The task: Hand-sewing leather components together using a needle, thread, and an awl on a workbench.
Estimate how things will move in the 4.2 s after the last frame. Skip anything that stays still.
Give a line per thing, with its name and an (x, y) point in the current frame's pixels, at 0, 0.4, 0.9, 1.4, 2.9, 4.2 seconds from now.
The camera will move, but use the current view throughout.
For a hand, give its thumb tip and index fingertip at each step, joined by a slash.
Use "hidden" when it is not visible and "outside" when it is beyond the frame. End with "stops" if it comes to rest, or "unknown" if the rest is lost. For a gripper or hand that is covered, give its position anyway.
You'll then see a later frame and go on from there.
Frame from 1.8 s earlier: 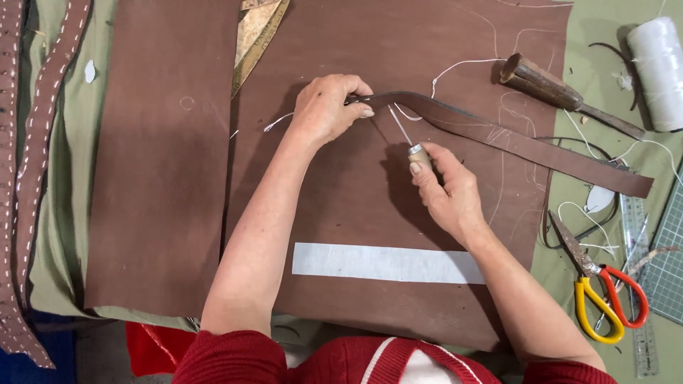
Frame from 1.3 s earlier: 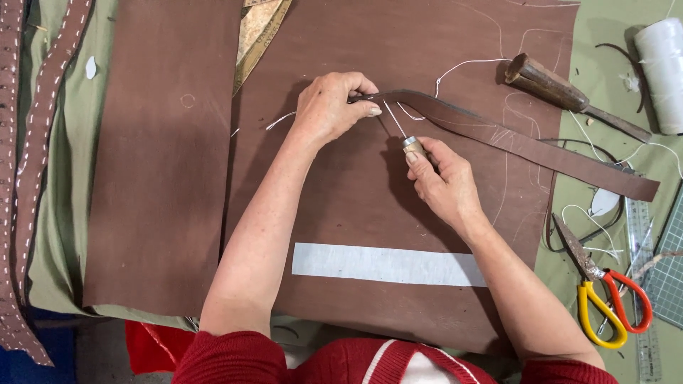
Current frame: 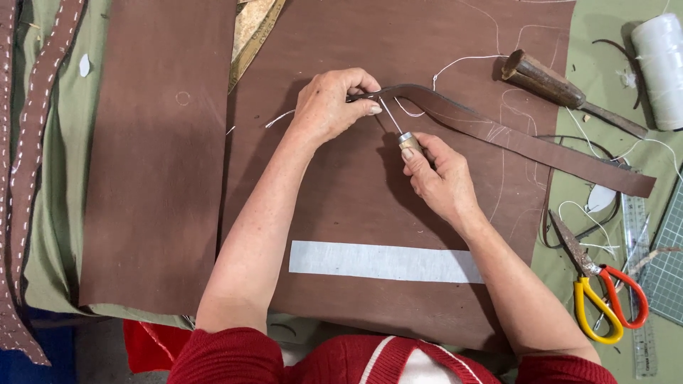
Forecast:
left hand: (376, 110)/(375, 100) (374, 106)/(374, 101) (375, 107)/(384, 96) (384, 114)/(392, 98) (391, 118)/(396, 101) (392, 121)/(398, 104)
right hand: (407, 151)/(404, 139) (406, 155)/(413, 133) (410, 153)/(415, 135) (419, 146)/(414, 138) (415, 153)/(420, 136) (423, 147)/(417, 137)

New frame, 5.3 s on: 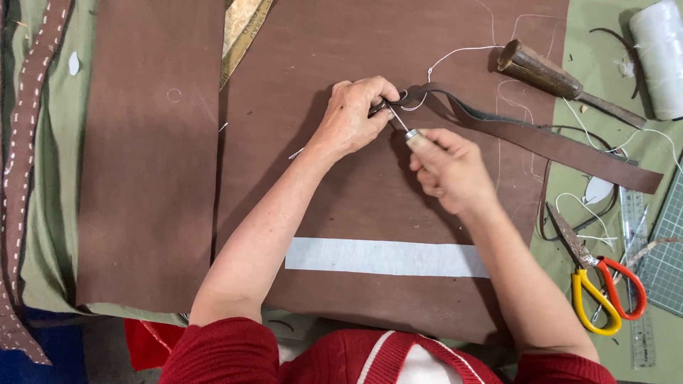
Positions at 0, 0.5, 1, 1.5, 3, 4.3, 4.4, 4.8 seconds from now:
wooden-handled awl: (414, 138) (420, 137) (411, 144) (411, 145) (423, 132) (427, 138) (426, 138) (431, 138)
partly stitched brown leather strap: (474, 118) (470, 110) (468, 117) (471, 118) (476, 106) stops
left hand: (391, 116)/(397, 100) (381, 122)/(376, 101) (385, 87)/(389, 74) (389, 87)/(392, 75) (391, 103)/(386, 102) (393, 110)/(388, 112) (394, 109)/(389, 111) (393, 114)/(395, 109)
right hand: (416, 141)/(413, 135) (425, 145)/(418, 136) (414, 154)/(409, 141) (413, 155)/(408, 140) (428, 142)/(418, 134) (423, 150)/(429, 132) (423, 149)/(436, 126) (427, 146)/(432, 134)

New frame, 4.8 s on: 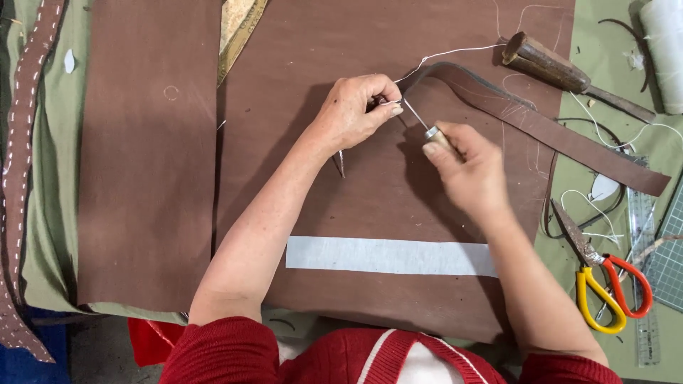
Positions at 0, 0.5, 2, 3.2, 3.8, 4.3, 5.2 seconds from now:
wooden-handled awl: (434, 134) (432, 127) (430, 131) (422, 135) (429, 130) (422, 134) (416, 138)
white sewing thread: (425, 59) (425, 60) (424, 62) (420, 69) (421, 70) (425, 70) (418, 82)
left hand: (395, 109)/(397, 104) (396, 98)/(392, 98) (387, 91)/(386, 93) (385, 83)/(383, 92) (387, 95)/(379, 103) (390, 86)/(383, 93) (375, 81)/(381, 85)
right hand: (430, 142)/(435, 130) (444, 132)/(431, 135) (422, 145)/(433, 124) (415, 149)/(426, 127) (421, 145)/(432, 123) (413, 148)/(426, 125) (410, 153)/(421, 128)

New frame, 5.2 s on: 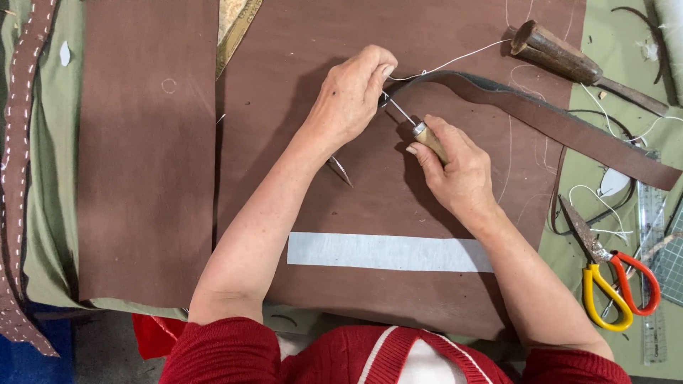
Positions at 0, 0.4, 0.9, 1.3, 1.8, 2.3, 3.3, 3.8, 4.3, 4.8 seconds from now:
wooden-handled awl: (422, 131) (423, 131) (425, 128) (424, 128) (424, 127) (424, 125) (423, 131) (427, 131) (431, 138) (432, 140)
white sewing thread: (425, 73) (428, 72) (429, 69) (430, 68) (430, 69) (433, 65) (453, 60) (455, 61) (460, 62) (446, 67)
left hand: (380, 72)/(386, 76) (401, 83)/(382, 99) (402, 106)/(389, 96) (396, 100)/(390, 91) (394, 97)/(392, 90) (393, 93)/(393, 90) (392, 93)/(391, 84) (393, 90)/(392, 84) (399, 96)/(396, 92) (403, 103)/(420, 98)
right hand: (415, 147)/(427, 121) (416, 146)/(428, 121) (417, 144)/(431, 121) (416, 144)/(431, 121) (418, 145)/(430, 118) (420, 143)/(429, 117) (426, 143)/(422, 129) (437, 133)/(429, 144) (433, 149)/(436, 145) (436, 142)/(418, 145)

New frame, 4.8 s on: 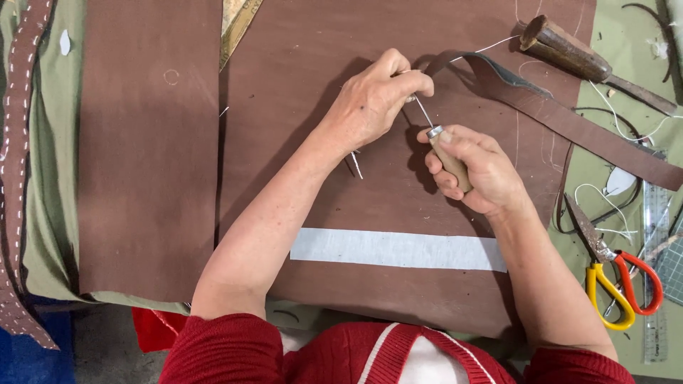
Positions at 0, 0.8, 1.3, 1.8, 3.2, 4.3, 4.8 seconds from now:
white sewing thread: (454, 60) (429, 65) (429, 64) (428, 59) (464, 53) (424, 66) (469, 52)
right hand: (441, 137)/(422, 140) (439, 143)/(430, 135) (441, 135)/(427, 135) (430, 158)/(433, 126) (435, 146)/(429, 139) (433, 147)/(422, 137) (425, 161)/(429, 137)

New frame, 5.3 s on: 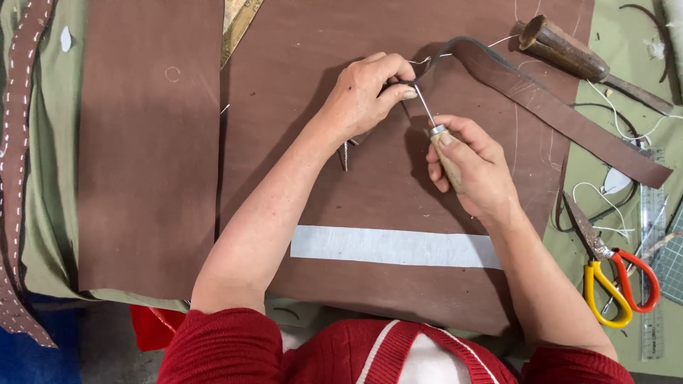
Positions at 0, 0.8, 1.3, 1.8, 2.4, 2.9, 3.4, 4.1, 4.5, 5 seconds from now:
wooden-handled awl: (439, 133) (439, 136) (438, 134) (444, 133) (440, 138) (446, 136) (486, 119) (485, 125) (494, 124) (495, 118)
white sewing thread: (429, 59) (428, 59) (431, 53) (429, 55) (428, 53) (424, 41) (428, 48) (431, 58) (435, 65) (443, 65)
left hand: (409, 91)/(405, 84) (408, 86)/(405, 86) (412, 86)/(413, 83) (411, 87)/(415, 82) (411, 87)/(426, 86) (406, 86)/(414, 45) (423, 113)/(437, 82) (433, 131)/(453, 92) (437, 129)/(455, 92) (440, 104)/(450, 88)
right hand: (438, 139)/(431, 124) (435, 149)/(437, 118) (436, 139)/(422, 137) (437, 143)/(431, 137) (428, 150)/(421, 145) (428, 149)/(437, 131) (460, 127)/(473, 124) (455, 129)/(474, 118) (462, 127)/(481, 118) (457, 130)/(474, 123)

